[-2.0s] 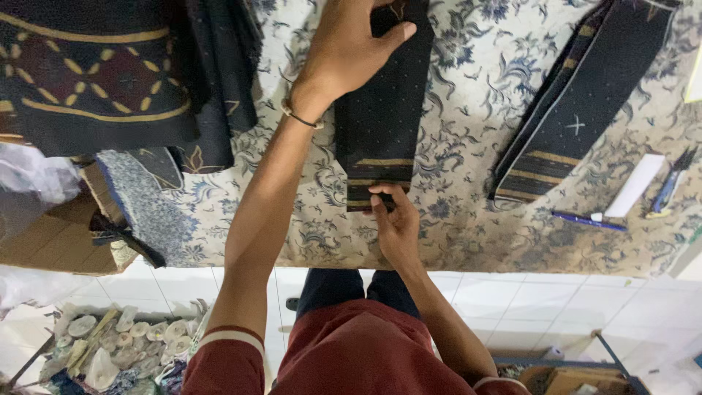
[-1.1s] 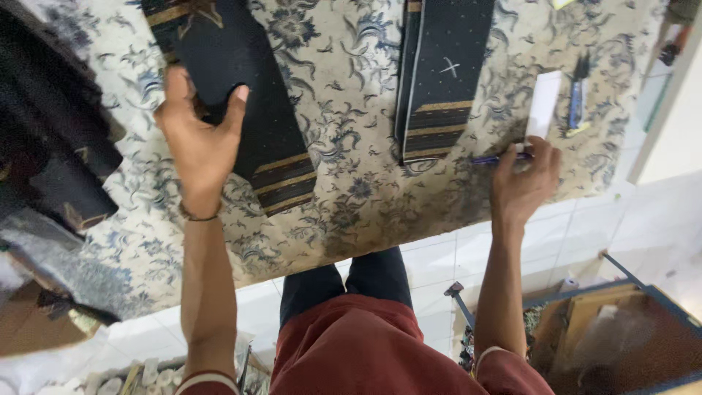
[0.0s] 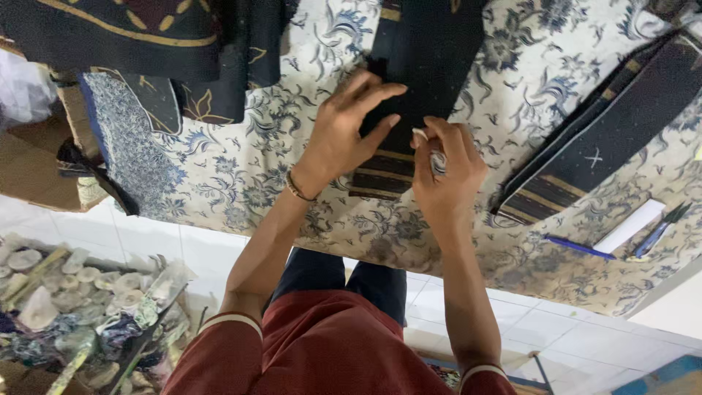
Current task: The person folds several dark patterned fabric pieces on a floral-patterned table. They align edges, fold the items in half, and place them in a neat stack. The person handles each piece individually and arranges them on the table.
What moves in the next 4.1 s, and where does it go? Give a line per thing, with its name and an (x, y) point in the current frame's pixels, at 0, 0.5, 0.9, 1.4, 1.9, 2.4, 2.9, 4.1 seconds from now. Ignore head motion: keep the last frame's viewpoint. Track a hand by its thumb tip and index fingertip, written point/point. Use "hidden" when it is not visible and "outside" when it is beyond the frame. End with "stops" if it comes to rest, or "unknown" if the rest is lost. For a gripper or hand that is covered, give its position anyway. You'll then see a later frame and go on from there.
white tailor's chalk: (419, 134) (382, 91) (392, 96) (388, 82) (366, 67) (435, 134) (469, 165) (472, 175)
black fabric piece with gold stripes and clipped corners: (417, 88) (417, 88) (417, 88) (310, 137) (295, 150) (293, 164) stops
black fabric piece with gold stripes: (389, 16) (389, 16) (389, 16) (389, 16) (389, 16) (389, 16) (413, 79) (415, 71)
left hand: (394, 117)/(400, 87) (388, 106)/(399, 71) (388, 106)/(396, 72) (303, 170)/(305, 155) (275, 163)/(268, 142) (390, 192)/(384, 157) (412, 170)/(397, 147) (394, 140)/(388, 129)
right hand: (421, 133)/(427, 123) (408, 115)/(402, 108) (420, 124)/(414, 113) (412, 103)/(410, 96) (394, 84)/(388, 82) (450, 142)/(451, 140) (468, 170)/(470, 165) (467, 177)/(470, 173)

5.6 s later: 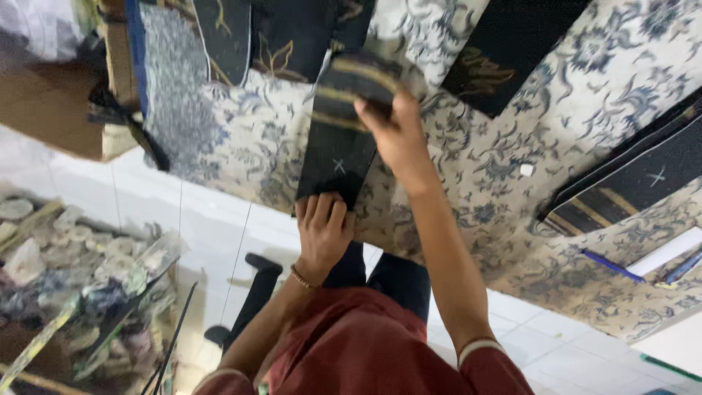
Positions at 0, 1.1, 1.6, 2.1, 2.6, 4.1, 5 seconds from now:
white tailor's chalk: (526, 170) (522, 184) (523, 64) (536, 33) (521, 38) (533, 29) (536, 158)
black fabric piece with gold stripes: (346, 134) (345, 162) stops
black fabric piece with gold leaf outline: (516, 38) (516, 38) (534, 21) (545, 16) (542, 17) (459, 126) (497, 61)
left hand: (346, 206)/(343, 208) (521, 44)/outside (524, 22)/outside (531, 5)/outside (530, 6)/outside (426, 156)/(455, 147) (514, 48)/outside
right hand: (354, 94)/(358, 81) (520, 190)/(530, 184) (523, 75)/(531, 65) (538, 50)/(540, 33) (528, 57)/(527, 43) (542, 44)/(543, 32) (542, 165)/(547, 160)

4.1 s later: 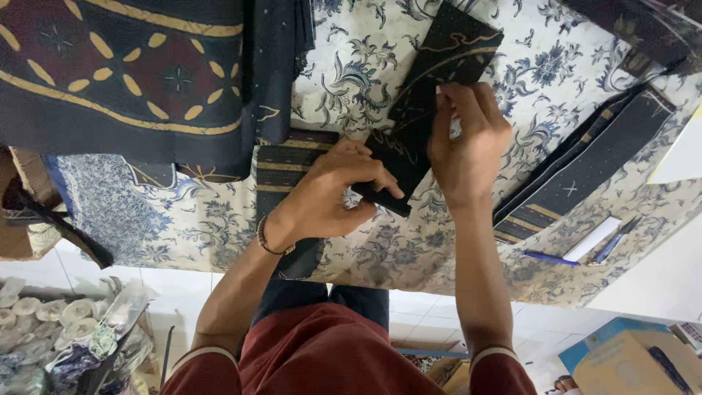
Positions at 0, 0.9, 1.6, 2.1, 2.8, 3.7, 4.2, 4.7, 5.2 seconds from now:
white tailor's chalk: (439, 89) (453, 174) (444, 184) (458, 221) (575, 220) (593, 187) (603, 168) stops
black fabric piece with gold stripes: (285, 195) (285, 195) (295, 218) (324, 235) (426, 121) (420, 100) (424, 83) stops
black fabric piece with gold leaf outline: (397, 167) (423, 101) (405, 110) (405, 110) hidden hidden hidden hidden hidden
stack of long dark and brown batik strips: (636, 27) (636, 27) (636, 27) (636, 27) (636, 27) (636, 27) (636, 27) outside outside
left hand: (371, 205)/(393, 197) (431, 96)/(425, 50) (309, 226)/(275, 216) (338, 279)/(297, 240) (421, 169)/(405, 147) (386, 186)/(374, 179) (382, 169)/(362, 161) (383, 165)/(356, 152) (381, 162)/(353, 147)
right hand: (448, 100)/(447, 92) (472, 188)/(475, 184) (471, 200)/(475, 195) (508, 243)/(510, 237) (617, 237)/(620, 234) (658, 183)/(668, 178) outside outside outside

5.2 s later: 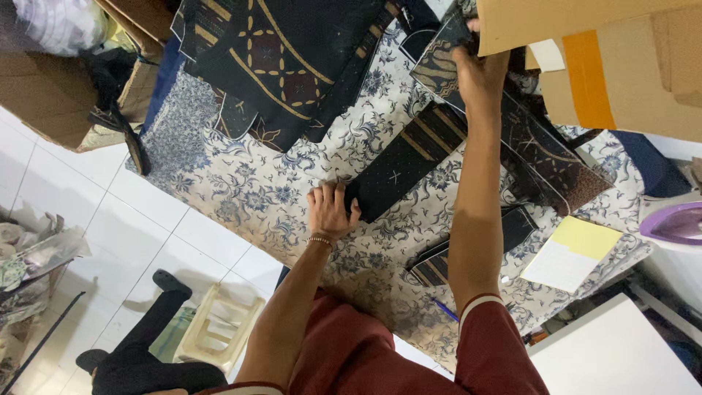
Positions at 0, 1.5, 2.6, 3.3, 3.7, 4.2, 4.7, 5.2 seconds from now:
stack of long dark and brown batik strips: (518, 134) (415, 253) (389, 255) (402, 263) (403, 264) (407, 263) (398, 266) (403, 261)
left hand: (354, 201)/(340, 182) (353, 249)/(346, 233) unknown
right hand: (460, 54)/(469, 33) (319, 344)/(318, 341) (326, 304)/(329, 297) (343, 304)/(345, 302) (353, 312)/(351, 308) (345, 317)/(353, 310) (347, 310)/(349, 307) (368, 327)/(371, 322)

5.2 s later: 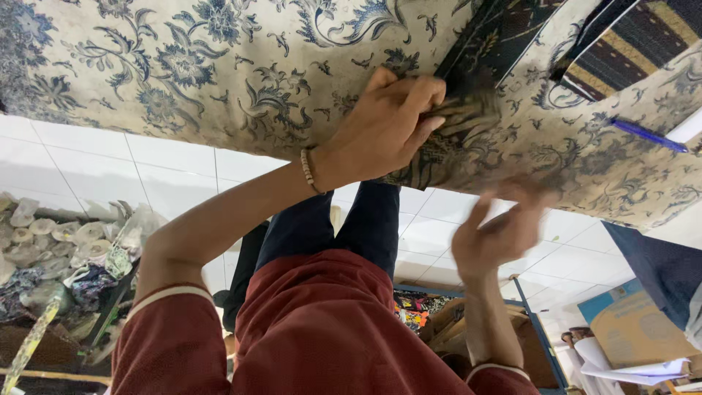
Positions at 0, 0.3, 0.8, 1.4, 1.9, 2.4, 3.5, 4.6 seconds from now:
left hand: (441, 120)/(443, 97) (426, 117)/(439, 124) (410, 148)/(426, 139) (429, 117)/(433, 129) (400, 148)/(424, 139) (428, 121)/(436, 125) (420, 143)/(434, 131) (418, 153)/(431, 133)
right hand: (470, 183)/(475, 171) (403, 172)/(412, 159) (444, 175)/(443, 163) (394, 175)/(407, 162) (448, 173)/(448, 164) (396, 174)/(411, 158) (465, 173)/(459, 165) (456, 175)/(451, 164)

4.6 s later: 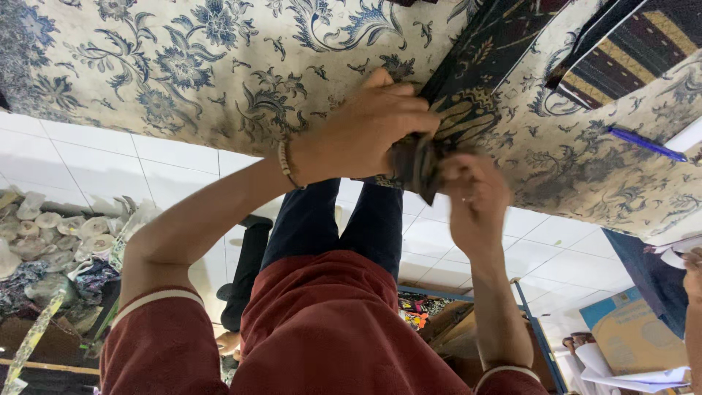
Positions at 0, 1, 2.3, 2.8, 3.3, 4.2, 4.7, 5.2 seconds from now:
left hand: (416, 156)/(429, 136) (413, 160)/(423, 149) (440, 124)/(436, 109) (417, 129)/(427, 143) (420, 150)/(447, 123) (395, 162)/(415, 162) (437, 138)/(444, 118) (420, 131)/(435, 140)
right hand: (455, 179)/(450, 167) (436, 177)/(434, 168) (470, 176)/(473, 169) (398, 176)/(408, 169) (470, 174)/(468, 171) (426, 188)/(428, 174) (451, 192)/(463, 181) (394, 182)/(403, 173)

